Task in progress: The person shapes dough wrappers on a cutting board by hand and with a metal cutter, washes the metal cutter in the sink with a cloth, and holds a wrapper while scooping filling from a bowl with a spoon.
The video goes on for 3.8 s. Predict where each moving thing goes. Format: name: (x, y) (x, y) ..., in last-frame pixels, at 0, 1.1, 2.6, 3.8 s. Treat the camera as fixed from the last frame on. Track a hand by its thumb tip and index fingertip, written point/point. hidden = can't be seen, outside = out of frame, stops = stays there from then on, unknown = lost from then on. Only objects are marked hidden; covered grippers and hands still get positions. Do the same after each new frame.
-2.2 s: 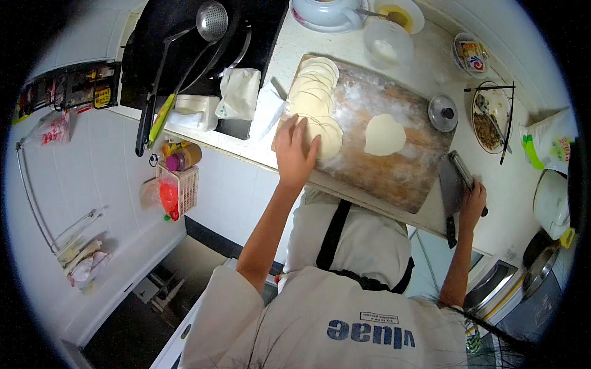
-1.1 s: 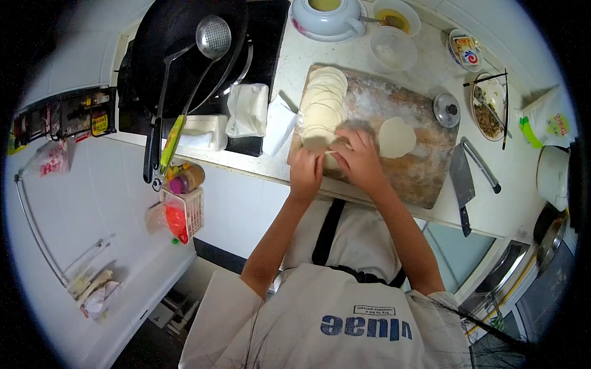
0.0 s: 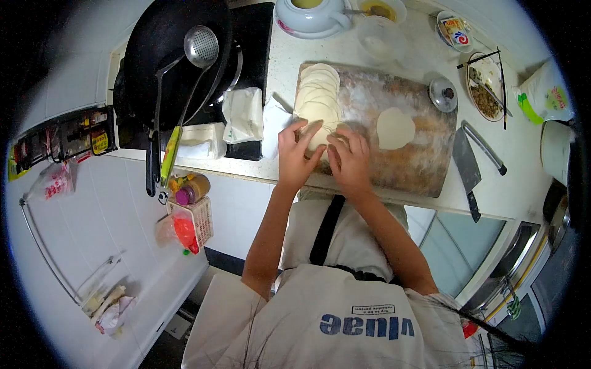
round dough wrapper: (318, 140) (321, 151) (300, 162) (316, 161)
round dough wrapper: hidden hidden (332, 148) (372, 166)
left hand: (323, 146)/(320, 124) (316, 149)/(320, 140) (298, 154)/(302, 150) (316, 152)/(321, 147)
right hand: (331, 151)/(334, 135) (326, 151)/(330, 141) (338, 140)/(338, 128) (388, 159)/(388, 147)

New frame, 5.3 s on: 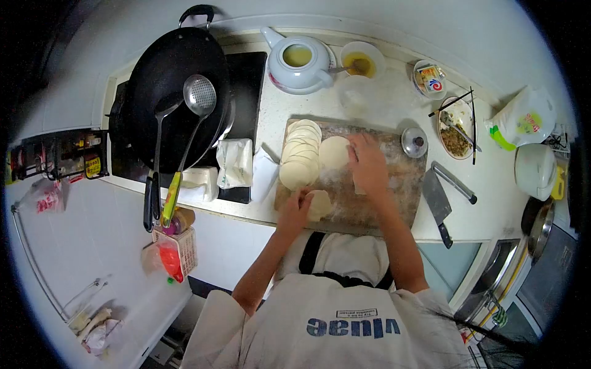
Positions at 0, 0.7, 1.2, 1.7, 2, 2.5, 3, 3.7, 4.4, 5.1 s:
round dough wrapper: (318, 204) (314, 204) (306, 200) (281, 221) (294, 187) (304, 212) (314, 236) (334, 155) (342, 152) (338, 208)
left hand: (313, 196)/(307, 192) (305, 211)/(296, 205) (300, 203)/(293, 196) (277, 222)/(273, 201) (287, 183)/(280, 167) (306, 224)/(294, 222) (310, 241)/(304, 242) (331, 148)/(336, 136) (343, 149)/(348, 136) (334, 208)/(342, 197)
right hand: (349, 147)/(350, 140) (358, 110)/(360, 110) (298, 176)/(298, 165) (299, 202)/(289, 180) (300, 188)/(303, 176) (340, 208)/(343, 199) (337, 232)/(334, 217) (362, 117)/(364, 118) (358, 138)/(363, 140) (347, 193)/(352, 176)

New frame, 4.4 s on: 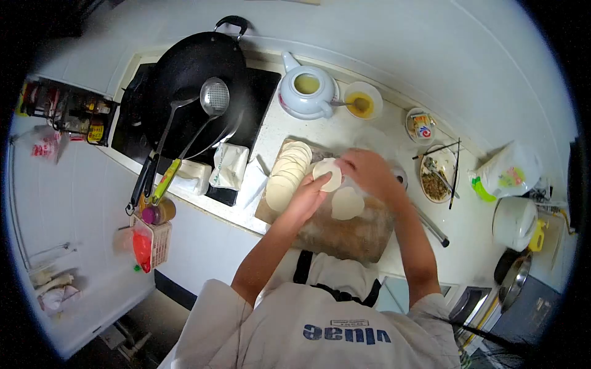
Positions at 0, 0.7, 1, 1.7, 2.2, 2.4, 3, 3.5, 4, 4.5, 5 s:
round dough wrapper: (327, 175) (313, 225) (301, 229) (282, 198) (282, 198) (282, 198) (282, 198) (282, 198) (282, 198) (282, 198) hidden
round dough wrapper: (321, 175) (321, 175) (321, 175) (321, 175) (317, 181) (317, 181) (327, 189) (342, 208) (336, 210) (323, 212) (291, 217)
left hand: (327, 172)/(335, 163) (310, 223)/(319, 216) (299, 221)/(299, 217) (268, 191)/(262, 187) (293, 205)/(293, 198) (308, 191)/(317, 193) (316, 194)/(326, 195) (334, 210)/(341, 211) (320, 204)/(330, 207) (318, 206)/(320, 198) (292, 210)/(290, 208)
right hand: (342, 165)/(347, 167) (324, 213)/(331, 199) (307, 219)/(299, 222) (318, 186)/(326, 176) (322, 173)/(324, 164) (322, 179)/(325, 167) (326, 218)/(330, 207) (346, 209)/(348, 203) (342, 214)/(342, 211) (367, 216)/(362, 214) (355, 218)/(350, 211)

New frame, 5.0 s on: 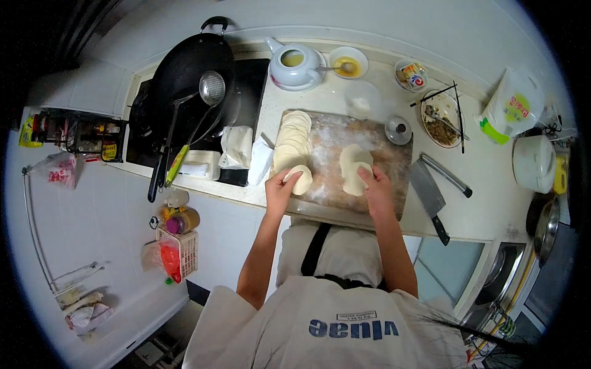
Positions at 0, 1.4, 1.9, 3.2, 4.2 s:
large uneven dough wrapper: (356, 155) (356, 155) (356, 155) (366, 182) (376, 179)
round dough wrapper: (298, 180) (328, 160) (304, 179) (291, 167) (291, 167)
left hand: (298, 172)/(297, 172) (318, 148)/(335, 141) (301, 171)/(304, 161) (359, 171)/(357, 166) (361, 192)/(367, 167)
right hand: (361, 167)/(357, 164) (347, 136)/(348, 135) (352, 169)/(363, 148) (378, 172)/(378, 170) (399, 142)/(408, 142)

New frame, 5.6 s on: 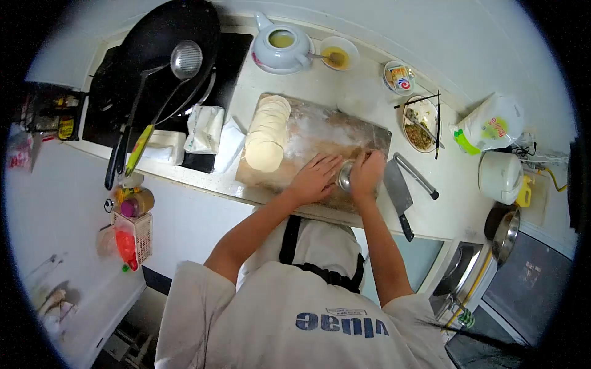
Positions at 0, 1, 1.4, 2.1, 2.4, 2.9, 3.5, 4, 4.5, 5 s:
round metal lid cutter with black knob: (351, 176) (361, 171) (367, 169) (374, 146) stops
large uneven dough wrapper: hidden (368, 172) (355, 172) (353, 168) (352, 172) (344, 181) (321, 174) (274, 155) stops
thin dough trimming strip: hidden hidden (358, 208) (323, 157) (323, 157) (323, 157) (323, 157) hidden hidden hidden
left hand: (333, 187)/(341, 162) (359, 171)/(358, 173) (347, 192)/(351, 193) (357, 177)/(347, 165) (351, 174)/(347, 171) (335, 171)/(335, 170) (315, 163)/(323, 157) (248, 155)/(234, 143) (299, 179)/(294, 161) (331, 187)/(333, 180)
right hand: (361, 155)/(368, 151) (378, 160)/(365, 154) (379, 156)/(376, 163) (377, 146)/(384, 146) (379, 163)/(386, 157) (347, 180)/(348, 181) (332, 171)/(330, 171) (305, 156)/(311, 133) (323, 188)/(322, 179) (330, 183)/(334, 177)

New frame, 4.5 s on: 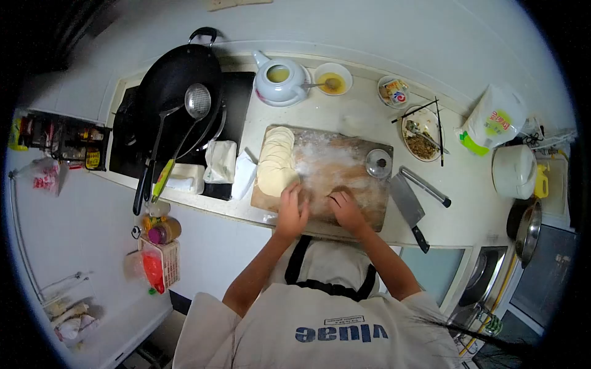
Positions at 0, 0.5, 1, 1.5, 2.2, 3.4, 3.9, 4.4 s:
large uneven dough wrapper: (284, 180) (284, 180) (284, 180) (284, 180) (284, 180) (284, 180) (284, 184) (301, 206)
left hand: (305, 200)/(300, 185) (338, 206)/(339, 199) (321, 201)/(326, 198) (293, 349)/(298, 347) (285, 353)/(283, 351) (277, 204)/(257, 189) (288, 200)/(275, 186) (282, 194)/(296, 186)
right hand: (331, 207)/(329, 199) (338, 202)/(341, 196) (336, 221)/(335, 211) (315, 277)/(309, 268) (284, 348)/(281, 346) (288, 187)/(294, 166) (295, 180)/(297, 173) (303, 195)/(303, 192)

